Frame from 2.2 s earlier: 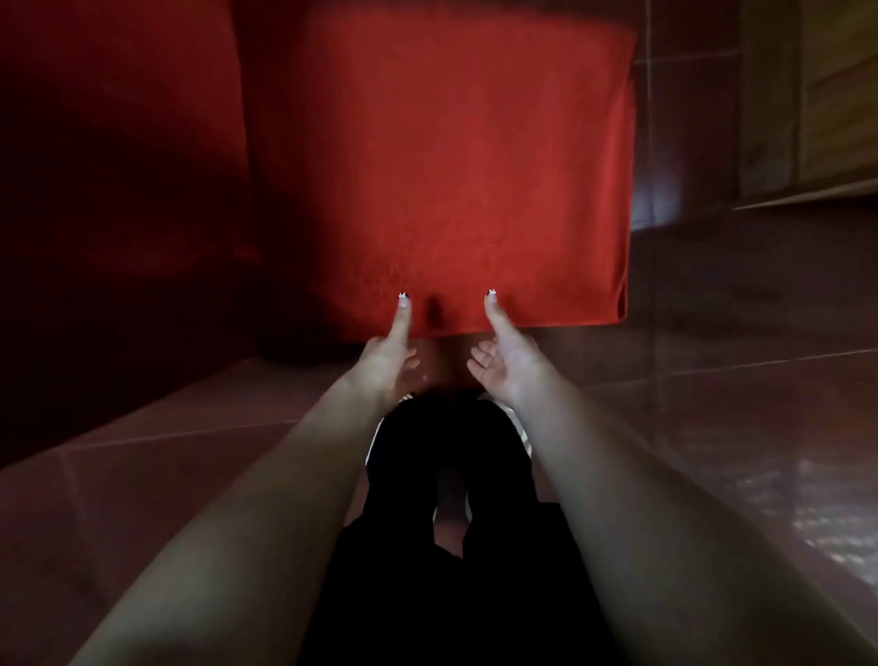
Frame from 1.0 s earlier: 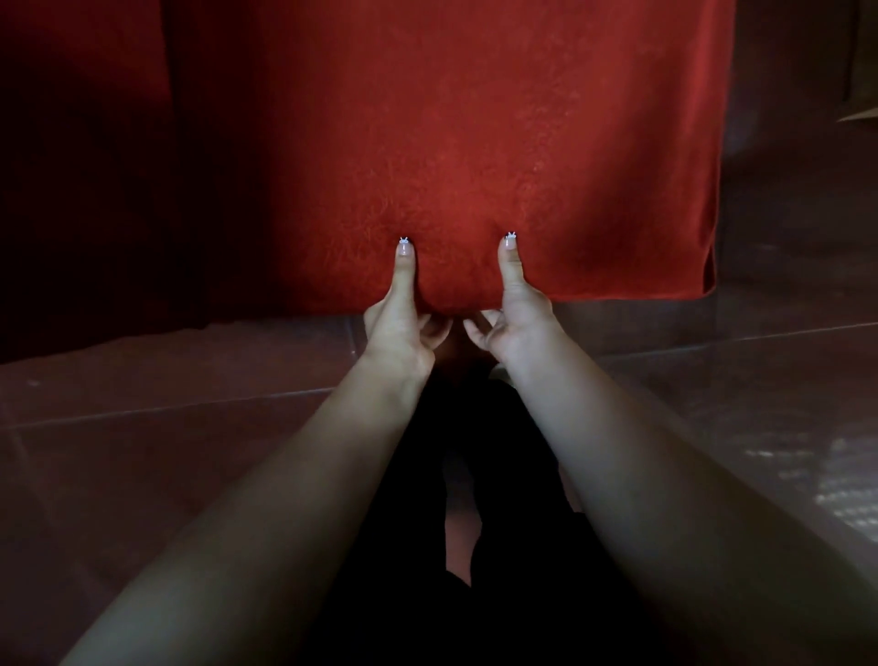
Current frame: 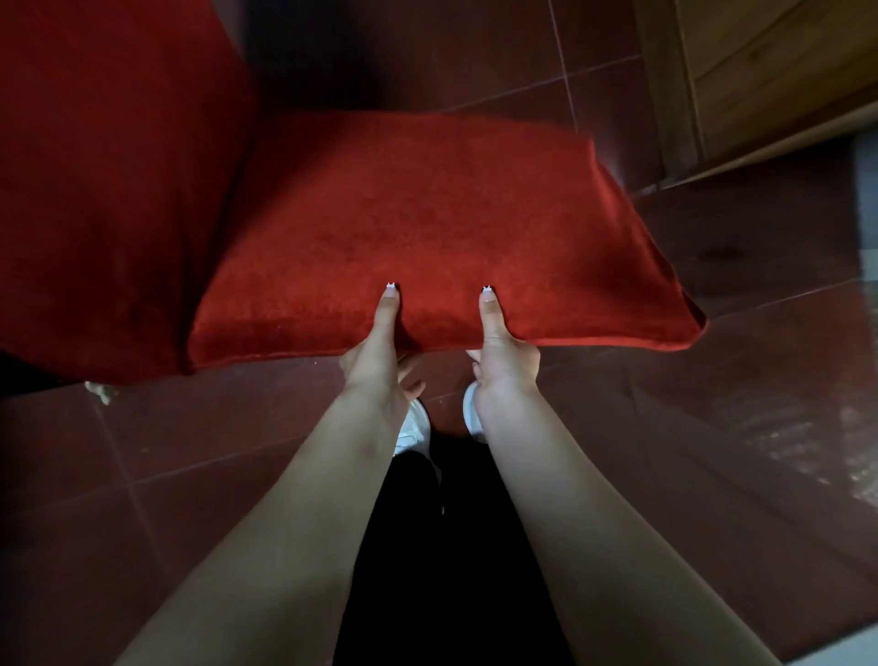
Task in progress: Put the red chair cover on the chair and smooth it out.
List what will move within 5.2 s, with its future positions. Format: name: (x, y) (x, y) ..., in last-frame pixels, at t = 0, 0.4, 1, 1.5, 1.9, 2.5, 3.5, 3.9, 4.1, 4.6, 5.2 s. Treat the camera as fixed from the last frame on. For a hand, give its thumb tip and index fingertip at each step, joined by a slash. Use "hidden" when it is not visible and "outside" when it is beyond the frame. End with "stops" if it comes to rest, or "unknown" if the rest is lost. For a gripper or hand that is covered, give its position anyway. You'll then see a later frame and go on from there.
chair with red cover: (302, 233) (245, 172) (180, 23) outside outside outside (153, 14) (172, 90) (198, 169) (225, 255) (225, 285)
left hand: (400, 287)/(393, 323) (384, 185)/(379, 233) outside/(310, 116) outside/(306, 81) outside/(358, 75) outside outside/(328, 19) (416, 58)/(352, 81) (442, 127)/(376, 132) (443, 231)/(419, 176) (434, 322)/(407, 263)
right hand: (478, 287)/(475, 321) (482, 198)/(491, 222) outside/(512, 79) outside/(521, 98) outside/(486, 70) outside (425, 20)/(485, 31) (456, 91)/(499, 68) (482, 143)/(509, 90) (481, 199)/(513, 155) (475, 315)/(507, 256)

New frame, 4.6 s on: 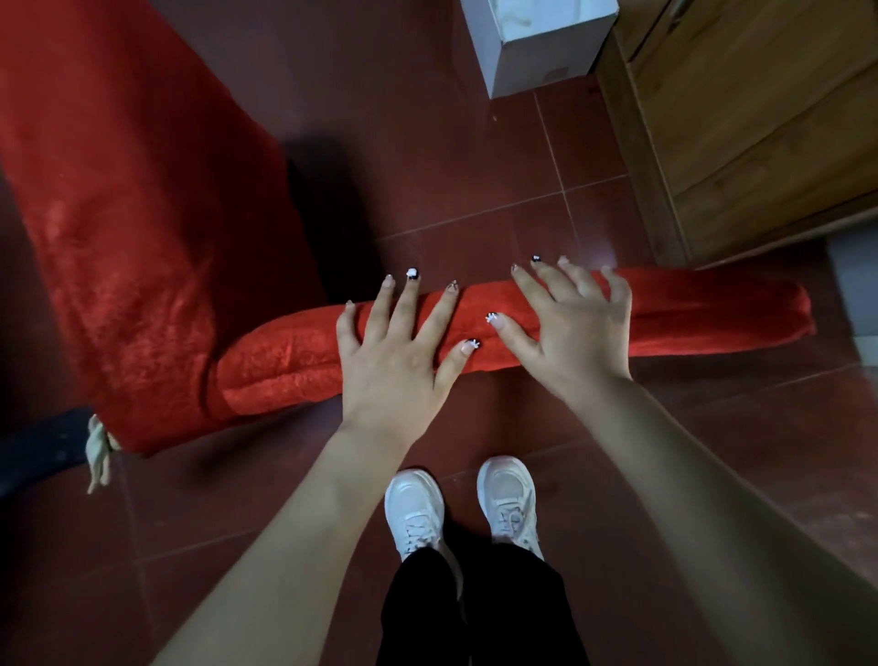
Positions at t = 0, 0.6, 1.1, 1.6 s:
chair with red cover: (281, 350) (278, 375) stops
left hand: (464, 337)/(444, 290) (456, 412)/(432, 359) (482, 393)/(448, 324) (686, 400)/(647, 325)
right hand: (494, 310)/(520, 272) (491, 406)/(517, 353) (539, 413)/(563, 362) (722, 422)/(762, 390)

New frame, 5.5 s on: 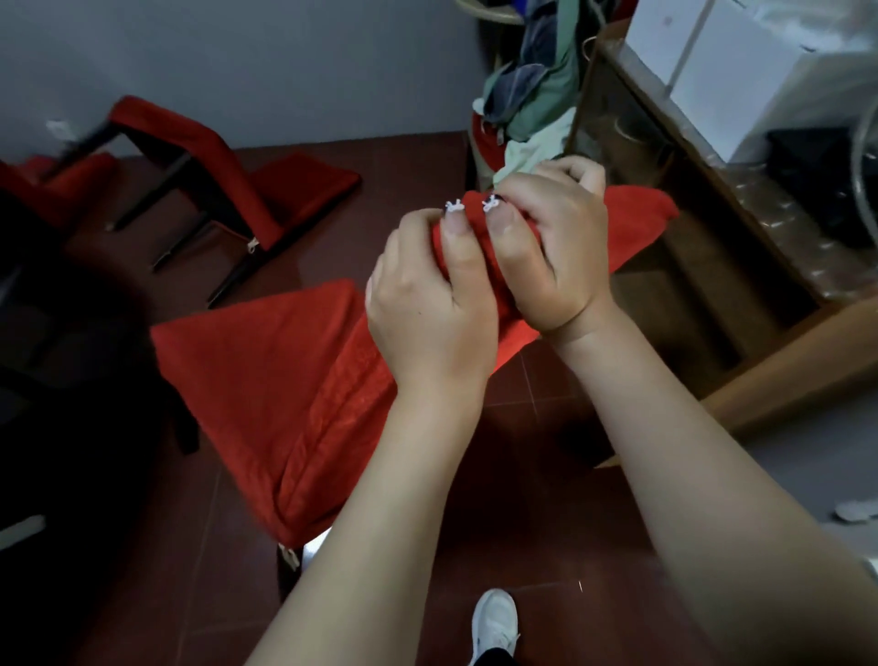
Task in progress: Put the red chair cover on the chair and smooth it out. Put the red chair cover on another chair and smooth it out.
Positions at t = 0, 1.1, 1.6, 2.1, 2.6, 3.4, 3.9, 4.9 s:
chair with red cover: (336, 398) (235, 518) (204, 523) (224, 526) (221, 504) (244, 458) stops
left hand: (439, 218)/(453, 229) outside outside outside outside unknown
right hand: (490, 187)/(498, 239) outside/(118, 603) outside outside outside outside outside/(793, 415) (557, 82)/(550, 74)

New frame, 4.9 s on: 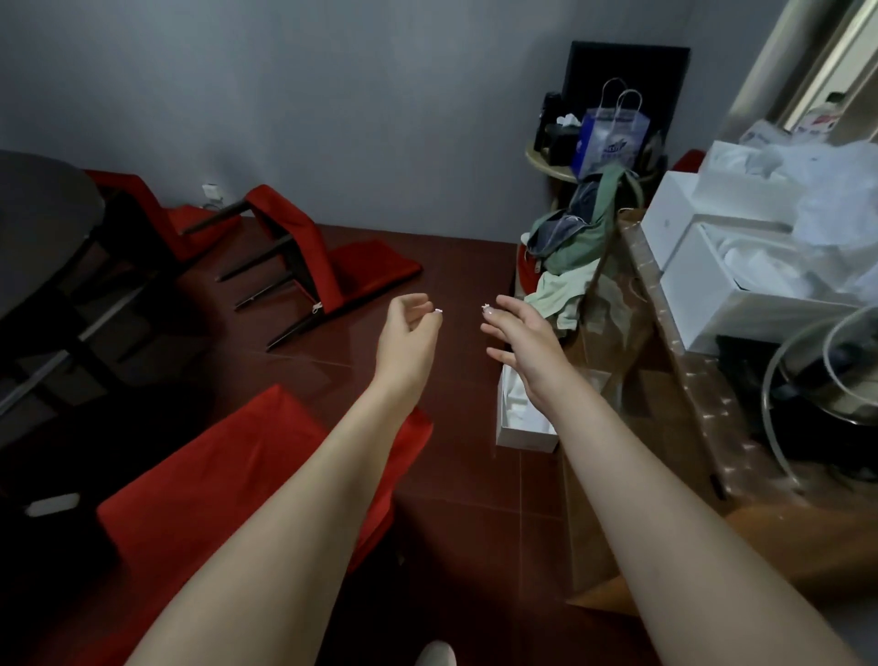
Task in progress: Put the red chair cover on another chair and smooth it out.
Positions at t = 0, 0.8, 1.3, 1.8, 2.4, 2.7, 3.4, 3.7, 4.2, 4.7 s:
left hand: (434, 309)/(429, 295) (403, 202)/(395, 196) (409, 172)/(404, 167) (370, 135)/(364, 132) (364, 95)/(360, 97) (375, 90)/(369, 92) (361, 104)/(357, 106) (345, 109)/(341, 111) (348, 147)/(343, 151) (365, 213)/(363, 218)
right hand: (483, 309)/(492, 295) (445, 201)/(449, 196) (437, 171)/(436, 169) (392, 136)/(394, 135) (377, 101)/(381, 101) (383, 92)/(386, 94) (367, 108)/(370, 110) (353, 115)/(356, 118) (356, 151)/(357, 153) (370, 214)/(372, 220)

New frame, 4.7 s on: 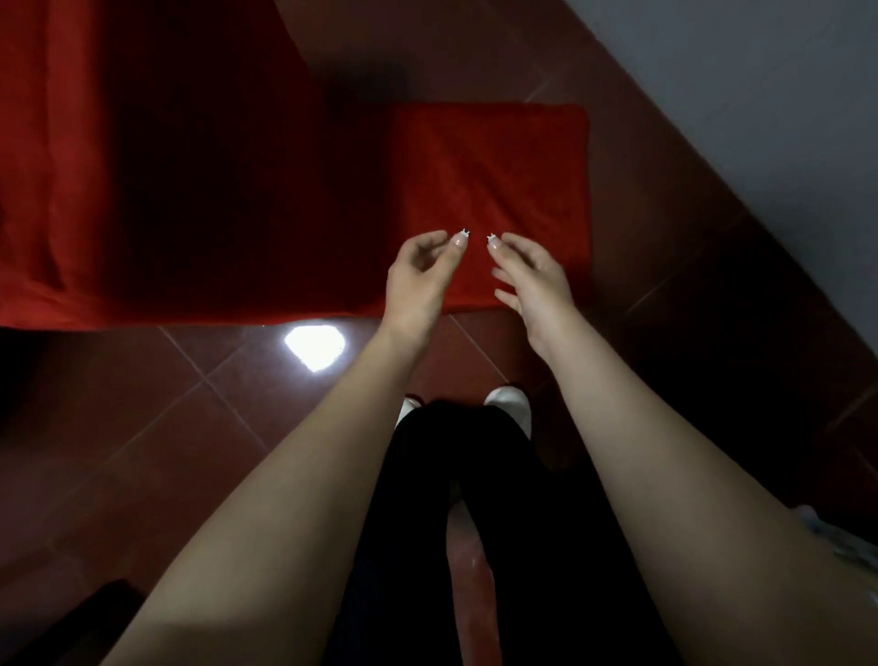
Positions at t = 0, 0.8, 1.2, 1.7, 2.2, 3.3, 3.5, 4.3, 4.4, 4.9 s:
chair with red cover: (322, 199) (322, 199) (404, 244) (396, 245) (402, 232) (374, 151) (365, 126) (364, 50) (365, 53) (368, 35)
left hand: (460, 238)/(451, 238) (456, 281)/(460, 312) (451, 279)/(459, 288) (445, 292)/(448, 306) (457, 292)/(448, 310) (492, 144)/(473, 219) (495, 111)/(475, 186) (502, 29)/(494, 132) (500, 25)/(492, 131) (496, 35)/(479, 68)
right hand: (487, 241)/(497, 235) (476, 286)/(474, 310) (473, 280)/(472, 296) (468, 293)/(466, 310) (484, 292)/(486, 317) (532, 142)/(533, 205) (535, 111)/(528, 185) (553, 28)/(530, 130) (555, 31)/(533, 129) (552, 32)/(536, 80)

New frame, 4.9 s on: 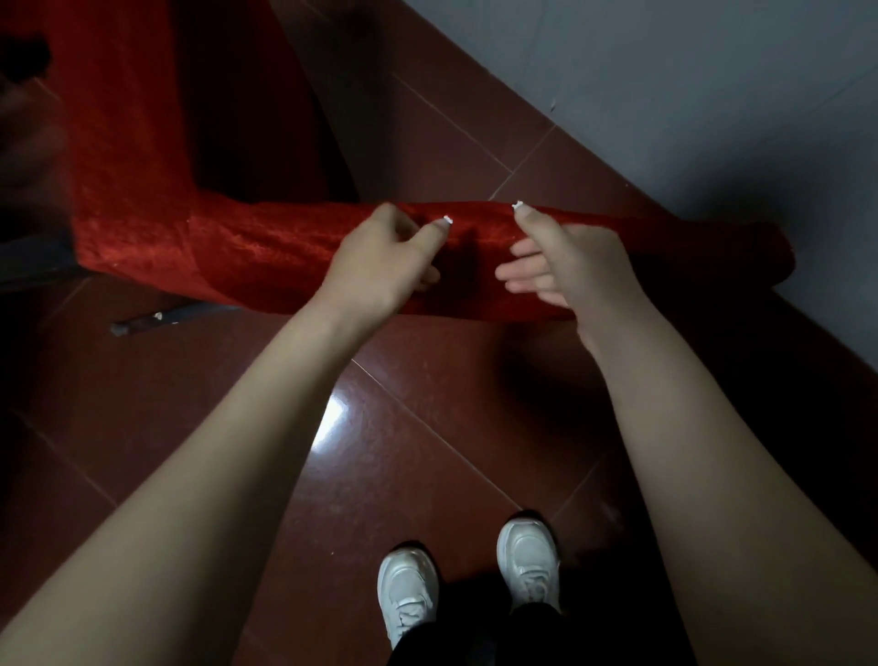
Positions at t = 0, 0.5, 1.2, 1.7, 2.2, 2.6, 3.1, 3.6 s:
chair with red cover: (274, 247) (273, 245) (251, 290) (252, 320) (281, 436) (281, 471) (279, 497) (276, 506)
left hand: (442, 214)/(428, 244) (441, 215)/(396, 207) (415, 294)/(372, 305) (421, 321)/(379, 315) (442, 389)/(403, 397) (464, 428)/(429, 386) (463, 485)/(425, 436) (459, 481)/(420, 429)
right hand: (513, 205)/(502, 252) (471, 224)/(507, 199) (444, 337)/(486, 337) (461, 357)/(495, 333) (494, 395)/(528, 377) (499, 414)/(528, 383) (494, 479)/(524, 437) (493, 489)/(525, 439)

